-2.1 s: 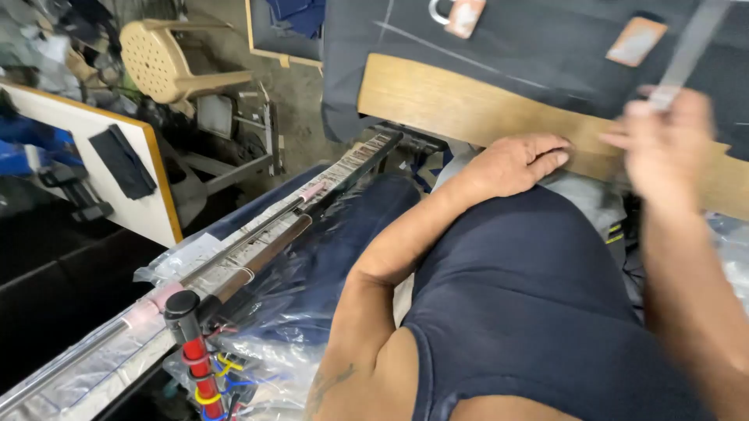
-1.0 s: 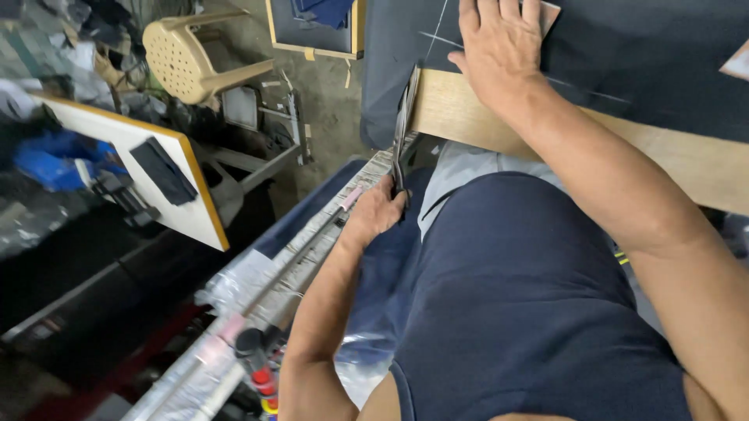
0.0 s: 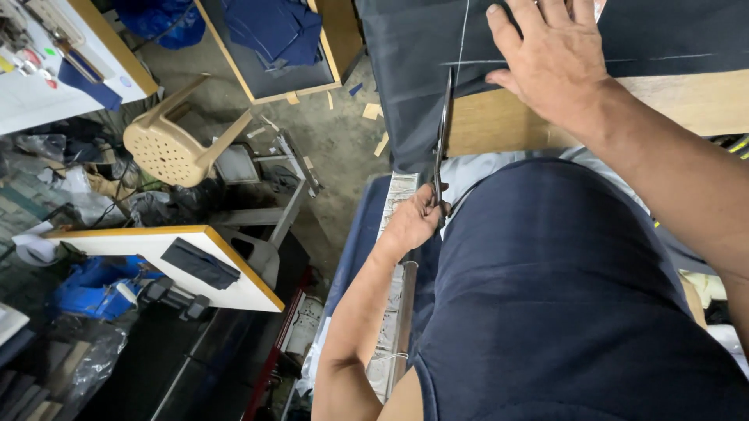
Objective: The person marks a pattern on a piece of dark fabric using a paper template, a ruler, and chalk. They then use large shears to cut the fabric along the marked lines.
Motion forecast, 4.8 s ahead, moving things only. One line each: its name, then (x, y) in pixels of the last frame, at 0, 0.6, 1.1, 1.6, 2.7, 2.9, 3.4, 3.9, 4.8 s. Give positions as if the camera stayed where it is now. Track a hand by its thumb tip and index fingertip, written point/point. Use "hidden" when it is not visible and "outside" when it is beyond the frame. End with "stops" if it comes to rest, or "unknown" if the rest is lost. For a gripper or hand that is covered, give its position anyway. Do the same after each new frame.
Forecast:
large metal shears with black handles: (441, 147) (441, 142) (443, 132) (445, 111) (447, 77) (451, 75) (460, 67) (441, 89) (344, 74)
left hand: (444, 207)/(432, 207) (439, 204)/(436, 202) (439, 191)/(444, 186) (442, 174)/(443, 175) (441, 146)/(458, 137) (448, 145)/(466, 135) (461, 135)/(478, 124) (443, 156)/(453, 148) (287, 105)/(293, 52)
right hand: (492, 80)/(496, 7) (492, 82)/(494, 4) (493, 81)/(494, 4) (492, 79)/(495, 1) (491, 77)/outside (491, 78)/outside (491, 79)/outside (492, 80)/outside (525, 77)/(492, 22)

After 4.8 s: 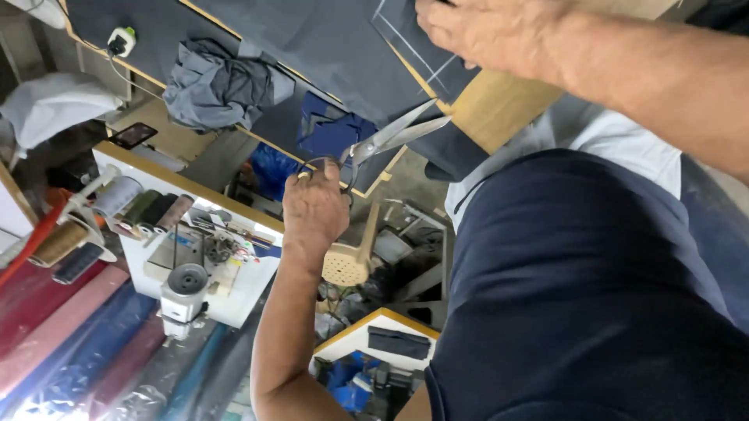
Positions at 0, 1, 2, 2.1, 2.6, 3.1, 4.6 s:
large metal shears with black handles: (370, 147) (382, 133) (390, 131) (388, 131) (386, 131) (392, 130) (429, 100)
left hand: (346, 197)/(328, 162) (350, 184)/(352, 172) (358, 182)/(360, 171) (358, 182)/(360, 171) (355, 178)/(359, 178) (360, 175)/(362, 178) (398, 150)/(398, 147)
right hand: (497, 32)/(431, 24) (486, 90)/(460, 78) (489, 89)/(463, 79) (489, 89)/(463, 79) (491, 91)/(466, 78) (493, 93)/(466, 79) (496, 106)/(468, 75)

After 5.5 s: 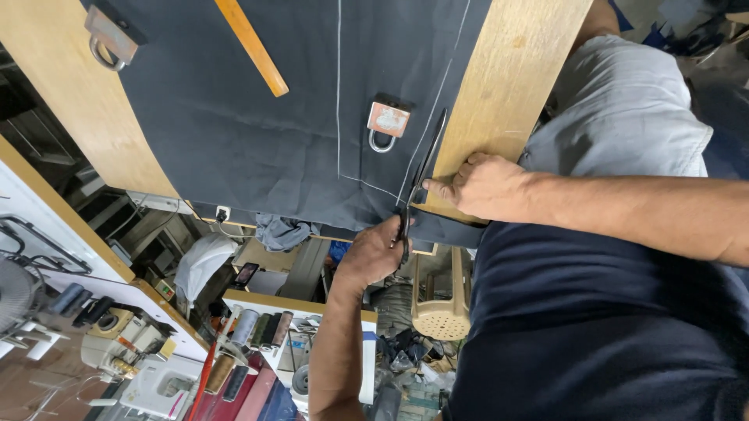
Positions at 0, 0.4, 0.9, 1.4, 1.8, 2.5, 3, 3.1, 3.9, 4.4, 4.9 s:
large metal shears with black handles: (415, 187) (419, 180) (425, 168) (430, 155) (438, 143) (443, 134) (447, 113) (447, 112) (457, 74) (459, 63) (459, 51)
left hand: (407, 235)/(409, 224) (414, 231)/(412, 216) (417, 223)/(419, 207) (423, 212)/(429, 203) (435, 201)/(439, 197) (438, 193)/(439, 193) (443, 177)/(436, 179) (446, 172)/(438, 175) (451, 147)/(449, 140) (459, 135)/(455, 136) (455, 127)/(441, 133)
right hand: (463, 191)/(428, 176) (461, 192)/(426, 177) (458, 191)/(426, 174) (454, 191)/(429, 176) (452, 189)/(453, 188) (452, 186)/(457, 189) (446, 190)/(450, 188) (442, 189)/(451, 189) (450, 197)/(446, 196) (527, 99)/(564, 107) outside

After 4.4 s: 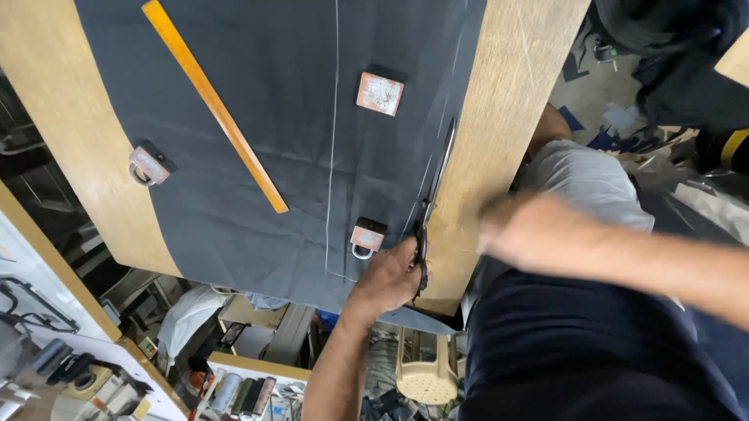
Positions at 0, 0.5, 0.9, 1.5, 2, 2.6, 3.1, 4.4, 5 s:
large metal shears with black handles: (428, 207) (428, 202) (428, 199) (433, 185) (440, 170) (447, 153) (452, 141) (466, 92) (475, 69)
left hand: (427, 264)/(425, 259) (424, 259)/(413, 262) (425, 256)/(415, 257) (434, 242)/(432, 246) (443, 226)/(443, 220) (445, 211)/(453, 207) (454, 199)/(459, 193) (470, 159)/(480, 157) (482, 137)/(491, 141)
right hand: (475, 250)/(506, 251) (484, 53)/outside (484, 50)/outside (479, 51)/(471, 1) (484, 40)/outside (487, 30)/outside outside outside outside

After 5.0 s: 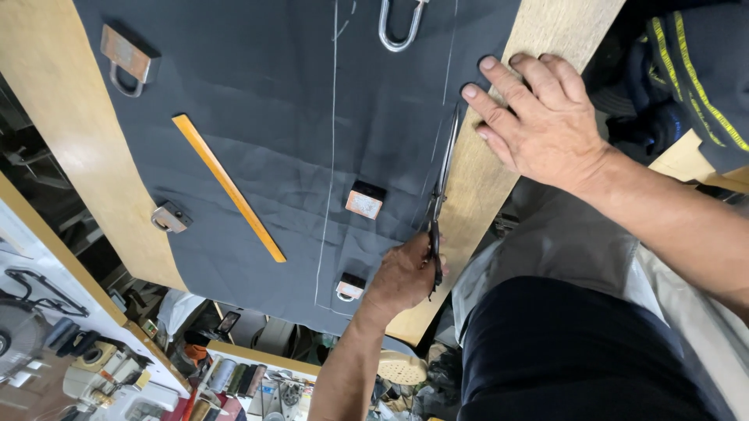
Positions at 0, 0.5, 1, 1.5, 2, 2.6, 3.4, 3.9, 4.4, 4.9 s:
large metal shears with black handles: (438, 196) (442, 197) (444, 190) (447, 183) (450, 187) (448, 191) (449, 176) (452, 159) (457, 141) (456, 132)
left hand: (437, 255)/(445, 254) (449, 265)/(446, 263) (443, 254)/(442, 243) (448, 248)/(448, 226) (451, 252)/(451, 227) (445, 254)/(453, 236) (445, 240)/(455, 231) (453, 226)/(457, 209) (454, 211)/(465, 191) (461, 201)/(464, 184)
right hand: (477, 129)/(465, 87) (482, 135)/(469, 87) (480, 98)/(481, 45) (485, 96)/(480, 38) (482, 96)/(481, 43) (486, 97)/(475, 37) (490, 92)/(478, 32) (500, 65)/outside (500, 60)/outside outside

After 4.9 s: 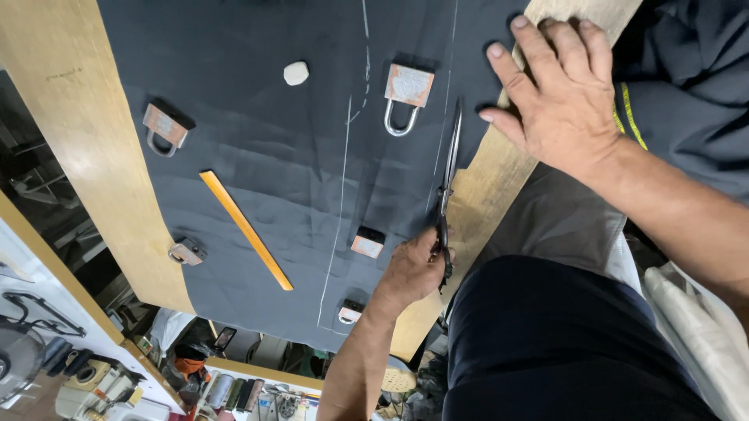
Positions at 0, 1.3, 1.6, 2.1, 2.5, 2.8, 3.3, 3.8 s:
large metal shears with black handles: (446, 193) (455, 159) (454, 157) (458, 138) (463, 117) (463, 113) (466, 90) (467, 87)
left hand: (451, 250)/(452, 234) (460, 222)/(462, 214) (454, 220)/(462, 216) (464, 203)/(468, 197) (473, 185)/(470, 184) (466, 180)/(473, 187) (476, 161)/(479, 154) (468, 158)/(486, 148)
right hand: (480, 114)/(494, 47) (479, 110)/(508, 32) (479, 81)/outside (477, 72)/outside (478, 69)/outside (479, 69)/outside (478, 71)/outside (483, 69)/outside

